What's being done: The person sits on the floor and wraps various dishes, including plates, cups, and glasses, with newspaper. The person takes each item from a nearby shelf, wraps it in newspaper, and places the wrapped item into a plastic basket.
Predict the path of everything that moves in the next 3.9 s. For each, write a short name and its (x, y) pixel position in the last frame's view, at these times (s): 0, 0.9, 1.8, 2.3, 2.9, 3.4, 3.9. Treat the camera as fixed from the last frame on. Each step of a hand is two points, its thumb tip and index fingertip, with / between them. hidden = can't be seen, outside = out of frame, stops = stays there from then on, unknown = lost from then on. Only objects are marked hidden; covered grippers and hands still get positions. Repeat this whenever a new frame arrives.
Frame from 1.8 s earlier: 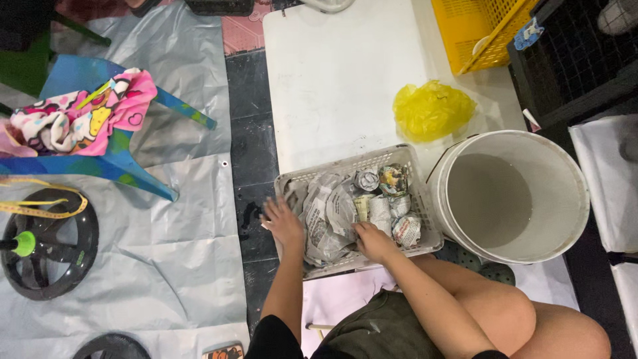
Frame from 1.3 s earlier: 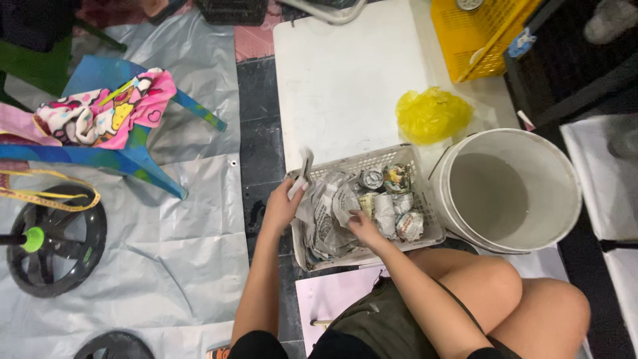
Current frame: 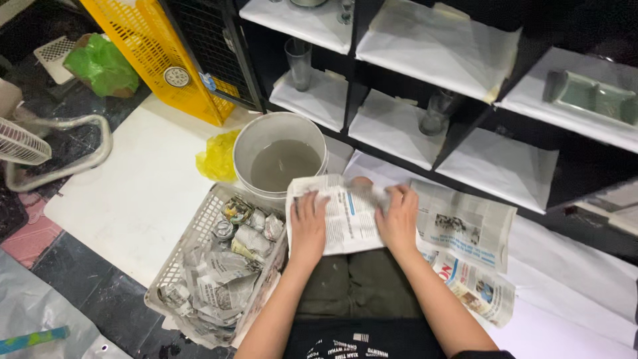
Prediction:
printed newspaper sheet: (339, 214) (340, 210) (424, 218) (336, 235) (338, 230) (380, 248) (375, 256)
green rectangular divided dish: (593, 98) (593, 98) (614, 121) (383, 235) (363, 247) hidden hidden
left hand: (317, 224)/(323, 198) (310, 224)/(279, 199) (384, 212)/(367, 187) (324, 227)/(310, 192) (334, 208)/(324, 176) (369, 234)/(379, 219) (362, 249)/(348, 228)
right hand: (378, 211)/(390, 190) (487, 177)/(500, 171) (588, 148)/(596, 140) (401, 249)/(394, 240) (380, 264)/(371, 258) (402, 254)/(395, 241) (386, 261)/(417, 240)

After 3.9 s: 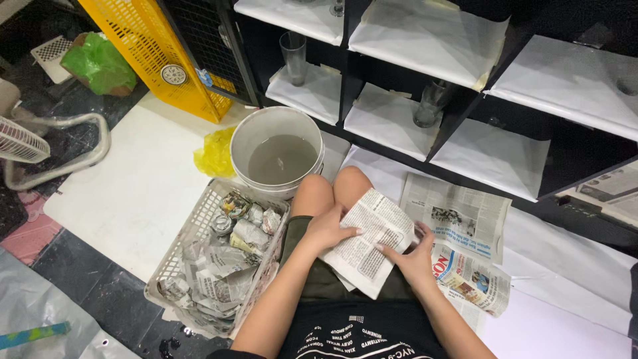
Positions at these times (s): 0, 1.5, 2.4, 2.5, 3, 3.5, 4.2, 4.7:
printed newspaper sheet: (371, 241) (358, 206) (362, 235) (365, 234) (355, 208) (342, 208) (308, 235) (252, 215)
left hand: (359, 233)/(345, 214) (357, 205)/(346, 194) (361, 195)/(358, 186) (360, 190)/(355, 187) (328, 182)/(325, 184) (312, 188)/(318, 187) (309, 210)/(303, 211) (236, 205)/(243, 217)
right hand: (381, 246)/(412, 226) (387, 195)/(373, 192) (360, 207)/(363, 204) (361, 203)/(369, 194) (386, 187)/(374, 187) (372, 179)/(360, 185) (300, 192)/(304, 191) (244, 182)/(249, 167)

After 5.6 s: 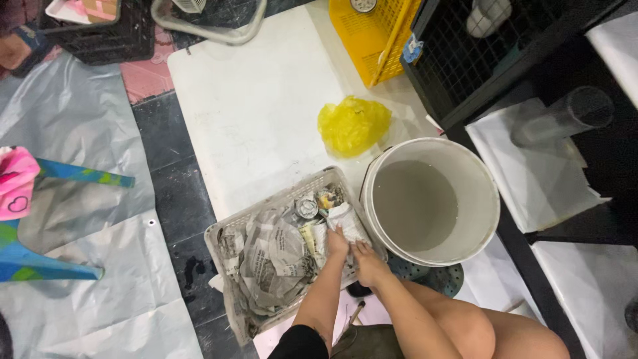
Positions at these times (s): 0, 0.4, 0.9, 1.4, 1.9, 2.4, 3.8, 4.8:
printed newspaper sheet: (347, 223) (349, 228) (353, 236) stops
newspaper sheet with blue labels: (274, 254) (274, 254) (274, 254) (274, 254) (267, 256) (268, 253) (283, 237) outside
left hand: (339, 216)/(333, 224) (311, 244)/(287, 237) (295, 262)/(293, 262) (269, 266)/(247, 257) (252, 263)/(246, 257) (254, 267)/(252, 261) (256, 272)/(251, 267) (449, 330)/(449, 313)
right hand: (362, 272)/(354, 243) (357, 261)/(351, 242) (332, 267)/(326, 249) (333, 278)/(328, 261) (302, 279)/(305, 259) (310, 264)/(307, 262) (325, 235)/(323, 228) outside

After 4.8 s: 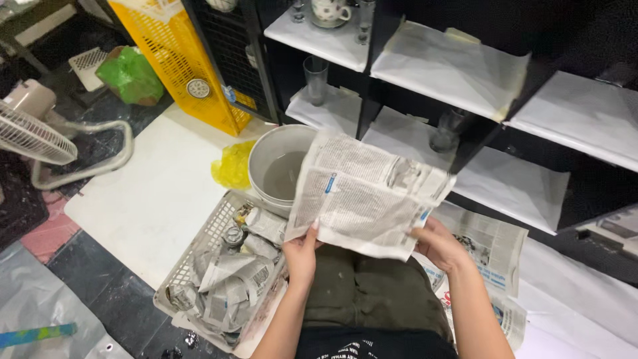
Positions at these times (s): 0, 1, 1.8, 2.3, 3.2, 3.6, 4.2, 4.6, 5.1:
newspaper sheet with blue labels: (367, 194) (337, 235) (367, 238) (487, 243) (422, 245) (344, 223) (357, 227) (365, 220) (363, 216)
clear drinking glass: hidden outside outside outside (517, 214) (372, 239) (349, 251) (356, 254) (350, 253)
left hand: (314, 225)/(314, 218) (337, 258)/(326, 225) (345, 216)/(340, 216) (450, 207)/(448, 206) (373, 211)/(372, 212) (317, 249)/(313, 239) (330, 287)/(345, 262) (333, 280)/(354, 241) (341, 268)/(348, 233)
right hand: (412, 229)/(404, 216) (368, 248)/(375, 220) (488, 212)/(520, 203) (632, 123)/outside (489, 227)/(516, 201) (357, 258)/(368, 227) (350, 270)/(353, 236) (352, 265)/(362, 241) (351, 267)/(359, 236)

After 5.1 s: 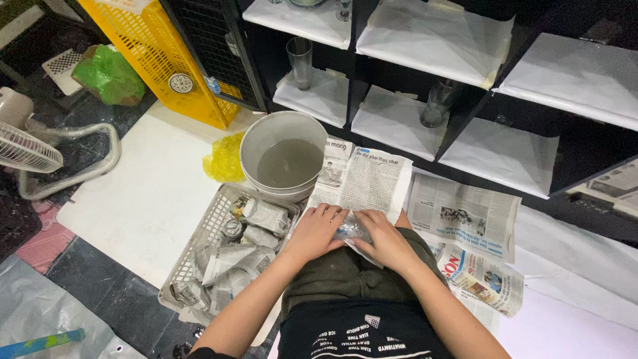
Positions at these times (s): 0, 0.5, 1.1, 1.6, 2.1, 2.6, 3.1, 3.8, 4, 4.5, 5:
newspaper sheet with blue labels: (359, 191) (352, 191) (342, 215) (369, 222) (362, 224) stops
clear drinking glass: (349, 228) (347, 231) (334, 241) (280, 136) (296, 171) (289, 153) (300, 170) (288, 162) (288, 163) (285, 169) (284, 171)
left hand: (342, 244)/(345, 209) (347, 245)/(340, 216) (318, 213)/(296, 186) (351, 238)/(357, 208) (311, 209)/(315, 203) (271, 164)/(268, 160) (285, 159)/(288, 166) (275, 152)/(276, 156) (281, 151)/(284, 160) (285, 152)/(292, 156) (296, 166)/(283, 168)
right hand: (351, 242)/(357, 212) (359, 244)/(353, 217) (353, 260)/(341, 230) (296, 154)/(288, 131) (303, 193)/(297, 189) (291, 156)/(291, 166) (294, 172)/(301, 175) (287, 166)/(281, 160) (283, 151)/(282, 162) (297, 142)/(304, 152) (296, 154)/(300, 146)

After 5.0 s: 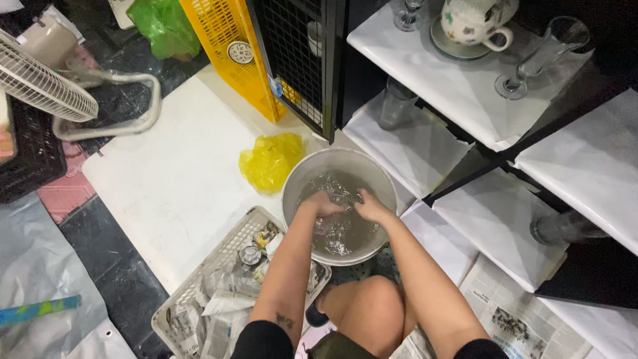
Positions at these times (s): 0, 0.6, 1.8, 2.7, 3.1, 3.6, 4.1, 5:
newspaper sheet with blue labels: (411, 347) (411, 347) (411, 347) (411, 347) (408, 356) outside (405, 323) (386, 302)
clear drinking glass: (329, 217) (358, 203) (329, 213) (346, 210) (340, 205) (372, 231) outside outside
left hand: (344, 214)/(327, 204) (323, 179)/(326, 179) (342, 206)/(326, 193) (321, 226)/(319, 200) (370, 357)/(360, 312) outside outside outside
right hand: (349, 201)/(355, 189) (357, 193)/(346, 196) (361, 177)/(356, 183) (341, 215)/(354, 209) (344, 222)/(343, 198) (369, 250)/(374, 212) outside outside

